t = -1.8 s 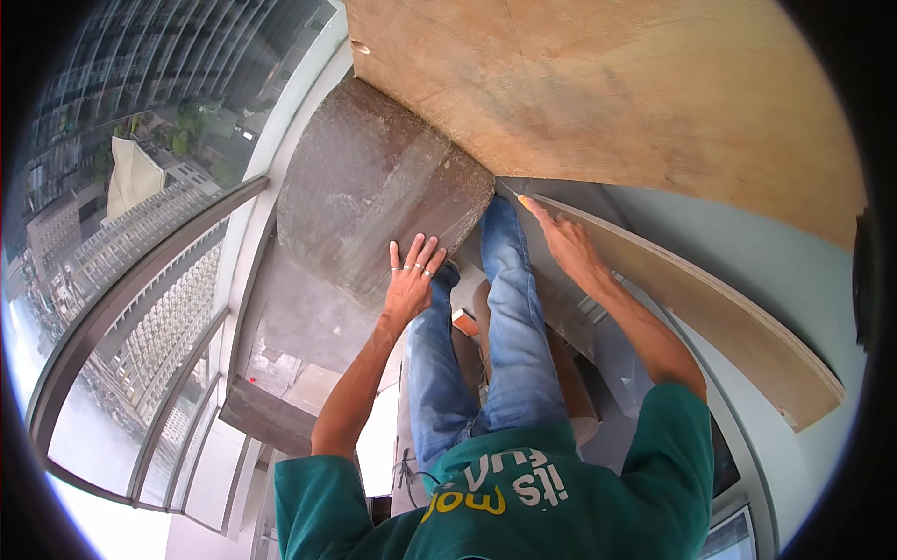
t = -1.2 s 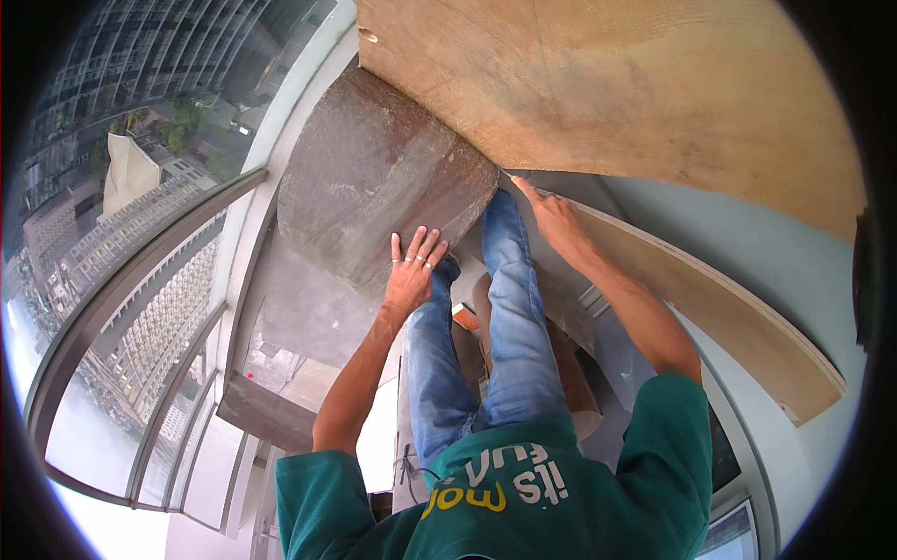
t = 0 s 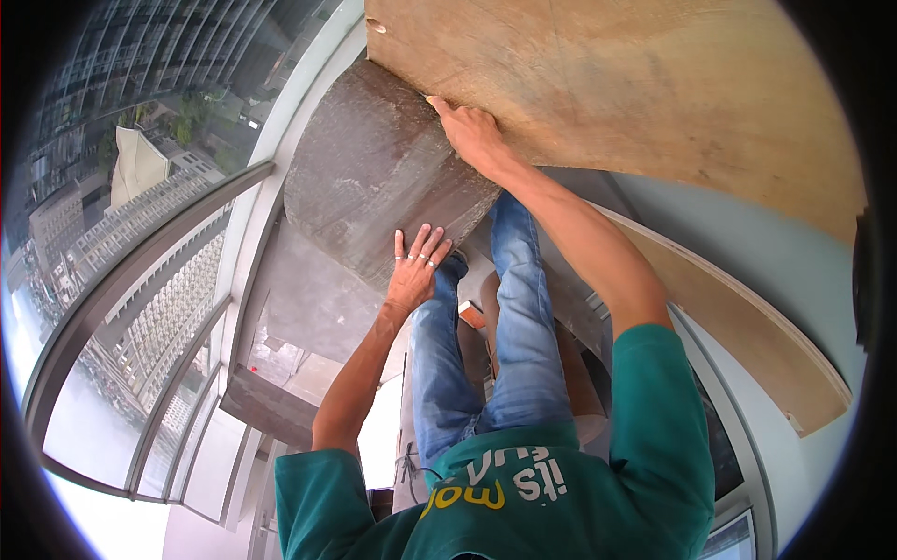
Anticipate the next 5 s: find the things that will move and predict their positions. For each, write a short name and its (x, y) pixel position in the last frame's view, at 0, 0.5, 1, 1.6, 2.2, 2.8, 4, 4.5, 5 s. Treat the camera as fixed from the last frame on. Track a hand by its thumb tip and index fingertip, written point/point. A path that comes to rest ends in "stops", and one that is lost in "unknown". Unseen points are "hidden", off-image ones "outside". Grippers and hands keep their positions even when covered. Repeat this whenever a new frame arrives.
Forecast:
yellow utility knife: (432, 101) (422, 90) (424, 100) (392, 76) (387, 67) (535, 185) (485, 142) (448, 111) (452, 119)
right hand: (461, 121)/(442, 95) (457, 113)/(432, 85) (457, 123)/(435, 93) (421, 92)/(403, 74) (403, 77)/(388, 57) (564, 215)/(541, 182) (506, 167)/(489, 138) (470, 135)/(454, 107) (485, 148)/(464, 115)

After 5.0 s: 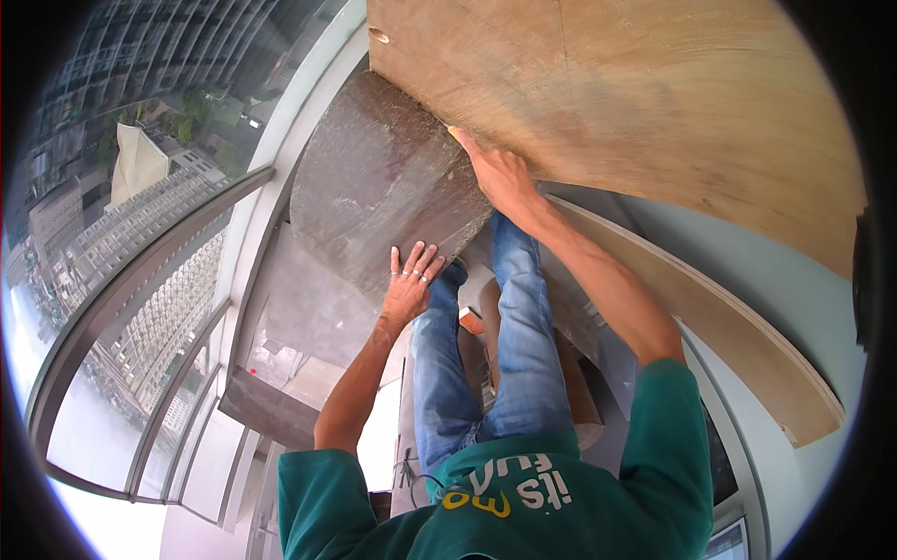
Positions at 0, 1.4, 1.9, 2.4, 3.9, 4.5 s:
yellow utility knife: (454, 132) (407, 95) (403, 95) (384, 77) (527, 192) (514, 182)
right hand: (486, 162)/(466, 129) (425, 103)/(411, 82) (423, 107)/(411, 85) (411, 95)/(397, 76) (556, 224)/(534, 192) (538, 215)/(520, 181)

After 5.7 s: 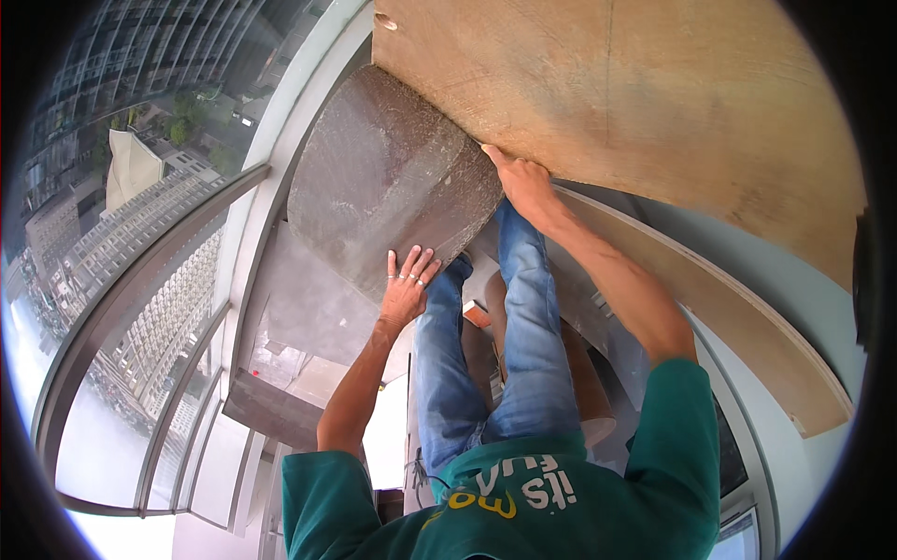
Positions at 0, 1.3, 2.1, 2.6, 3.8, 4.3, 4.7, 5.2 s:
yellow utility knife: (486, 148) (448, 115) (489, 158) (490, 218) outside outside outside outside
dark wood-grain laminate sheet: (388, 178) (388, 183) (388, 185) (370, 206) (389, 179) (379, 201) (366, 224) (354, 231)
wide plywood door panel with hinge holes: (628, 98) (628, 98) (628, 98) (628, 98) (628, 98) (560, 9) (508, 52) (559, 39)
left hand: (421, 292)/(438, 261) (424, 287)/(441, 259) (429, 288)/(448, 261) (431, 284)/(451, 257) (422, 271)/(444, 252) (412, 272)/(419, 250) (416, 278)/(420, 258) (409, 279)/(413, 258)
right hand: (511, 172)/(493, 141) (458, 121)/(449, 103) (501, 178)/(502, 154) (491, 233)/(497, 225) outside outside outside outside

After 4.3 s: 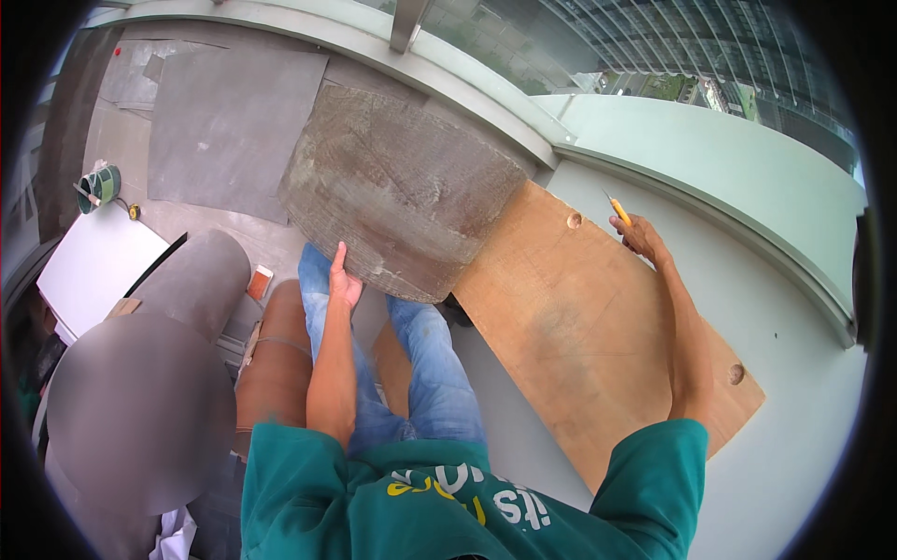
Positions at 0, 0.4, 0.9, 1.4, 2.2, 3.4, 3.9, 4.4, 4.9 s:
yellow utility knife: (619, 211) (600, 177) (622, 225) (622, 225) (673, 251) (749, 219) outside outside (237, 32)
dark wood-grain laminate sheet: (399, 192) (381, 187) (376, 180) (377, 186) (356, 191) (99, 230) (25, 250) hidden hidden
wide plywood door panel with hinge holes: (596, 322) (586, 322) (582, 332) (586, 331) (566, 329) (377, 518) (114, 304) (123, 183) (166, 156)
left hand: (342, 243)/(356, 237) (343, 251)/(355, 244) (343, 247)/(355, 239) (341, 254)/(354, 245) (348, 259)/(363, 248) (150, 327)/(164, 311) (44, 303)/(52, 285) unknown
right hand: (613, 217)/(625, 230) (601, 189)/(612, 190) (612, 244)/(621, 246) (617, 252)/(623, 248) (671, 270)/(686, 269) (750, 306)/(793, 311) outside (184, 4)/outside (226, 51)/(264, 42)

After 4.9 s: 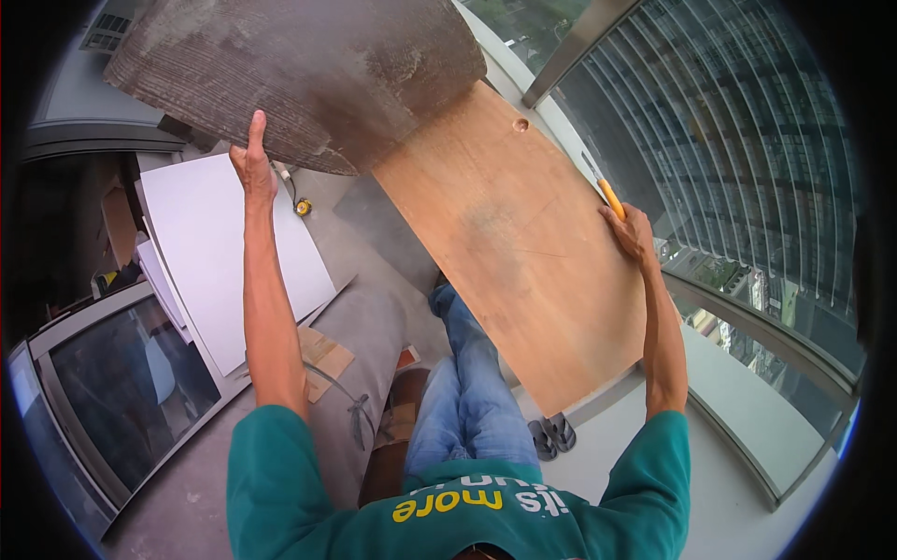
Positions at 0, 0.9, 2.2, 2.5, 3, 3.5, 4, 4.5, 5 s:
yellow utility knife: (610, 196) (577, 198) (549, 294) (576, 314) (530, 360) (418, 432) (554, 216) (536, 169) (520, 161)
dark wood-grain laminate sheet: (308, 67) (357, 92) (437, 49) (520, 77) (471, 65) (460, 58) (450, 63) (464, 71) (466, 84)
left hand: (261, 114)/(262, 106) (326, 116)/(318, 107) (425, 145)/(423, 148) (445, 153)/(440, 155) (440, 146)/(436, 156) (424, 131)/(422, 135) (409, 111)/(407, 108) (410, 107)/(409, 97) (408, 102)/(409, 91)
right hand: (603, 208)/(617, 220) (578, 218)/(588, 229) (555, 318)/(550, 320) (581, 340)/(577, 343) (530, 392)/(523, 400) (408, 433)/(397, 435) (532, 225)/(523, 226) (514, 167)/(508, 165) (506, 155)/(503, 157)

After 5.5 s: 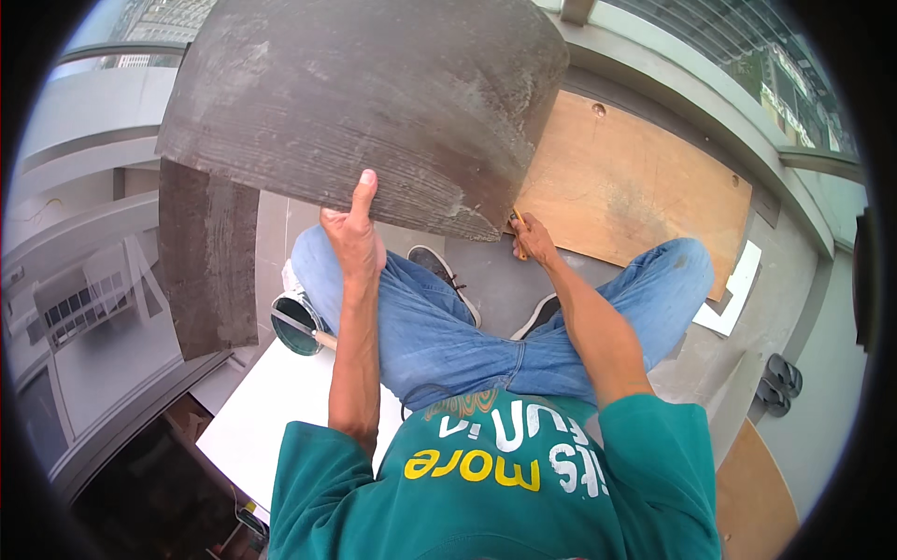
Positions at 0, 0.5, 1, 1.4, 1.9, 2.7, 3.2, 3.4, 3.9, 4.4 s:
yellow utility knife: (517, 224) (490, 267) (511, 298) (537, 277) (623, 281) (623, 281) (623, 281) (623, 281) (623, 281) hidden
dark wood-grain laminate sheet: (371, 105) (434, 121) (414, 69) (353, 70) (427, 67) (419, 69) (425, 55) (421, 43) (384, 38) (414, 67)
wide plywood door panel with hinge holes: (631, 189) (631, 189) (631, 189) (631, 189) (631, 189) (626, 191) (630, 197) (653, 200) (700, 216) hidden
left hand: (368, 176)/(363, 166) (419, 157)/(415, 147) (447, 168)/(443, 155) (431, 171)/(432, 164) (389, 187)/(381, 165) (357, 189)/(343, 171) (370, 190)/(360, 166) (388, 193)/(382, 168) (403, 190)/(391, 166) (405, 207)/(403, 194)
right hand: (512, 221)/(513, 224) (501, 261)/(501, 265) (522, 288)/(522, 288) (548, 280)/(544, 273) (760, 241)/(758, 244) (736, 258)/(729, 266) (745, 259)/(732, 269) (766, 272)/(755, 276) (812, 293)/(795, 303) unknown

